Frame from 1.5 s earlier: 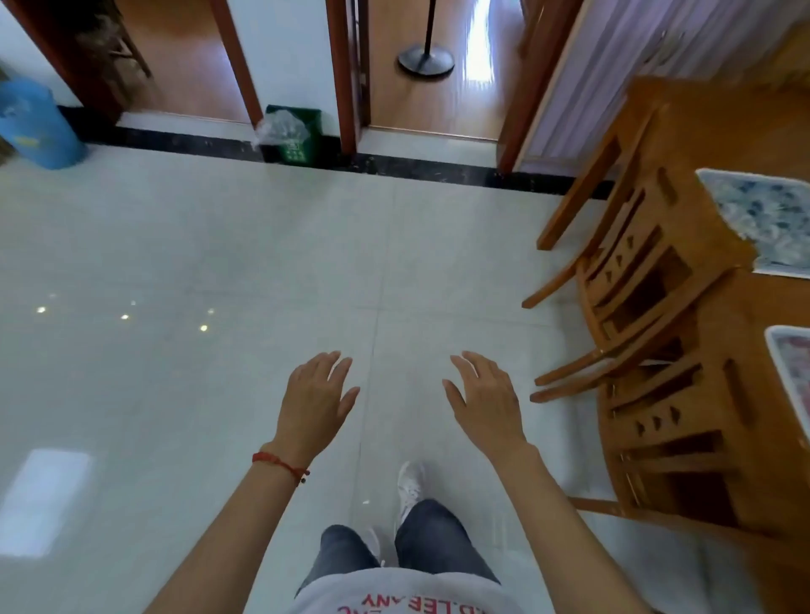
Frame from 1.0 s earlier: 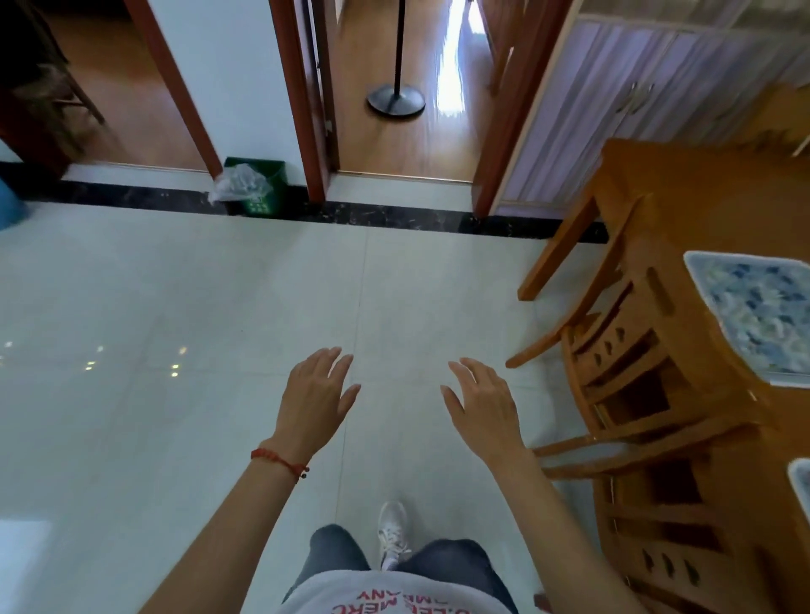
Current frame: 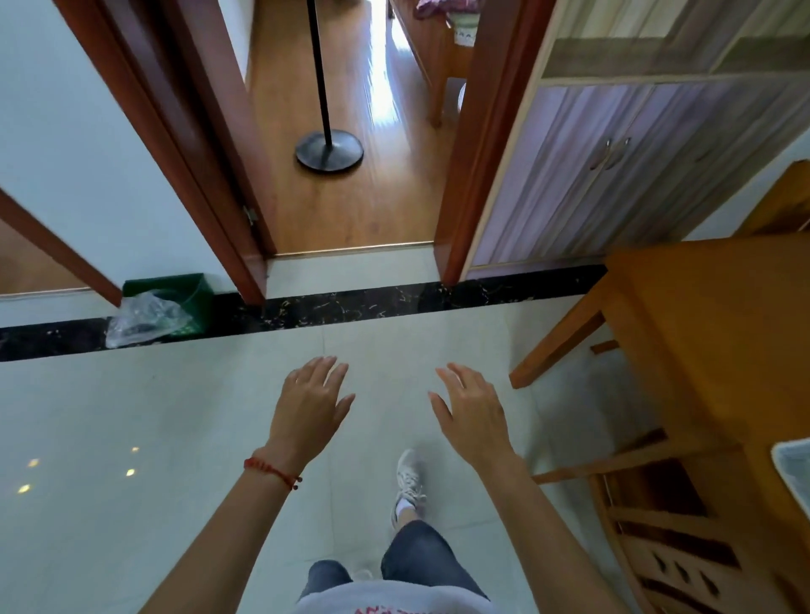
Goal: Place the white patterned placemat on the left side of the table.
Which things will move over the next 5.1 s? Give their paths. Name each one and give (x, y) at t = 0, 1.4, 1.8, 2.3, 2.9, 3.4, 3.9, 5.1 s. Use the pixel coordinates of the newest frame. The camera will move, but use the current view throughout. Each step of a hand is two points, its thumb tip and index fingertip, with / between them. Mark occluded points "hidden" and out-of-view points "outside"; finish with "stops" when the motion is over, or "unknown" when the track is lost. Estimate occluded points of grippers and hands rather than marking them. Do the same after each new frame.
left hand: (341, 410)/(336, 376) (510, 158)/(510, 155) (582, 156)/(582, 157) (651, 152)/(647, 158) (734, 144)/(733, 150) outside outside outside
right hand: (432, 378)/(436, 376) (549, 170)/(555, 184) (615, 175)/(624, 182) (681, 175)/(690, 182) (756, 180)/(779, 178) outside outside outside

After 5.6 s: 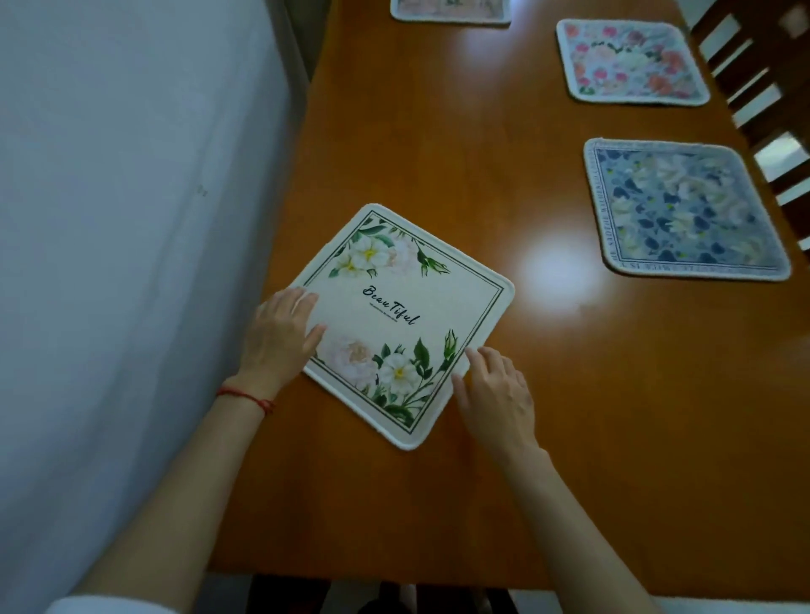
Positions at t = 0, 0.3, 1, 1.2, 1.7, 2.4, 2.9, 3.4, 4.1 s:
white floral placemat with 'Beautiful' lettering: (396, 318) (392, 318) (393, 321) (390, 324) (394, 332) (439, 370) (469, 412) (459, 420) (460, 423)
left hand: (316, 335)/(306, 305) (314, 291)/(306, 267) (322, 270)/(312, 255) (319, 271)/(309, 256) (319, 281)/(311, 273) (347, 347)/(338, 336) (377, 403)/(363, 390) (370, 414)/(356, 403) (369, 415)/(355, 405)
right hand: (455, 381)/(470, 358) (460, 358)/(478, 340) (464, 352)/(491, 343) (465, 358)/(482, 348) (470, 352)/(480, 342) (537, 372)/(541, 362) (570, 410)/(574, 400) (564, 418)/(567, 409) (565, 420)/(567, 412)

